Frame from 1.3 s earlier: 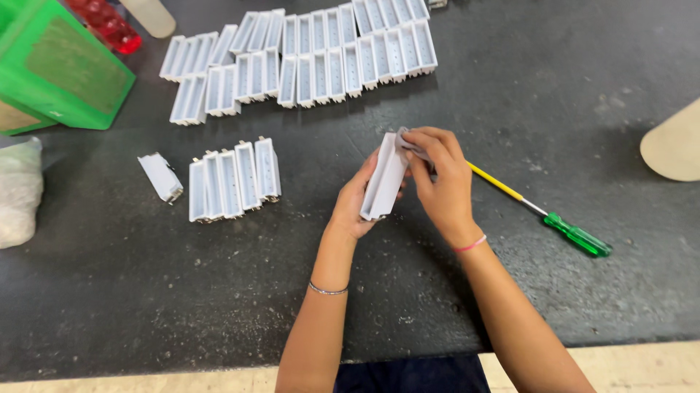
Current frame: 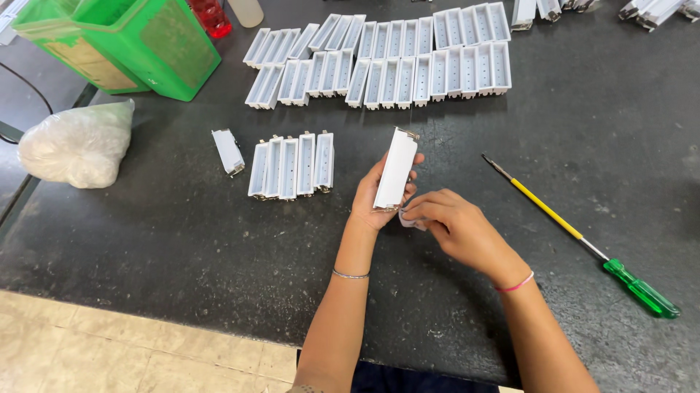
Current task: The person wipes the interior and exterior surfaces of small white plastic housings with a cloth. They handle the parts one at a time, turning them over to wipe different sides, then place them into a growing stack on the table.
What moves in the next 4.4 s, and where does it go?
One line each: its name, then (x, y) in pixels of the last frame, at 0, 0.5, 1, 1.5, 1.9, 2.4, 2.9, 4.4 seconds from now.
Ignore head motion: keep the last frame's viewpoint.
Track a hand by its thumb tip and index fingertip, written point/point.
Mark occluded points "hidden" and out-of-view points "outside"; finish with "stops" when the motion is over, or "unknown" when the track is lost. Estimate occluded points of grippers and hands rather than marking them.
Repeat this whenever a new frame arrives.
white plastic housing: (396, 169) (392, 167) (385, 163) (401, 176) (415, 198) (430, 201) (453, 45) outside
small grey cloth: (411, 219) (417, 217) (414, 220) (470, 176) (469, 188) (473, 181) (505, 43) (455, 3)
left hand: (385, 154)/(410, 149) (378, 152)/(400, 145) (367, 151)/(382, 145) (394, 158)/(410, 148) (416, 180)/(434, 184) (423, 169)/(446, 182) (374, 144)/(407, 141) (414, 157)/(419, 146)
right hand: (423, 223)/(408, 217) (425, 221)/(413, 214) (423, 223)/(410, 215) (475, 178)/(463, 172) (452, 209)/(457, 173) (458, 205)/(453, 179) (476, 61)/(494, 38) outside

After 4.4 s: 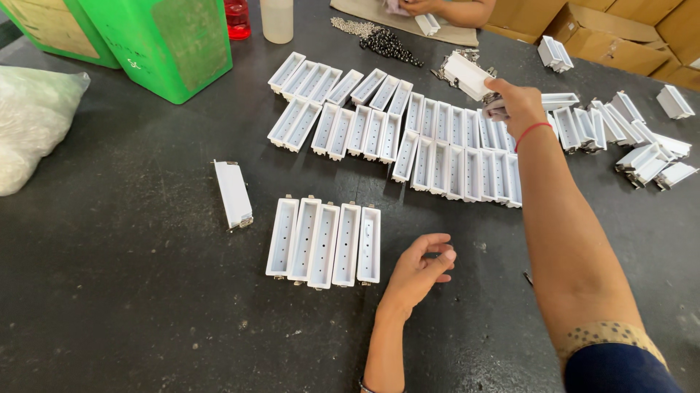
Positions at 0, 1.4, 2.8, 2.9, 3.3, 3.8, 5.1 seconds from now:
white plastic housing: (468, 75) (468, 83) (471, 84) (471, 83) (472, 86) (502, 42) (481, 63)
small grey cloth: (495, 107) (492, 115) (492, 117) (492, 116) (492, 118) (510, 78) (494, 96)
right hand: (489, 81)/(490, 95) (494, 83)/(491, 97) (497, 85)/(492, 98) (497, 85)/(492, 97) (498, 86)/(491, 98) (524, 40)/(511, 53) (512, 61)/(495, 74)

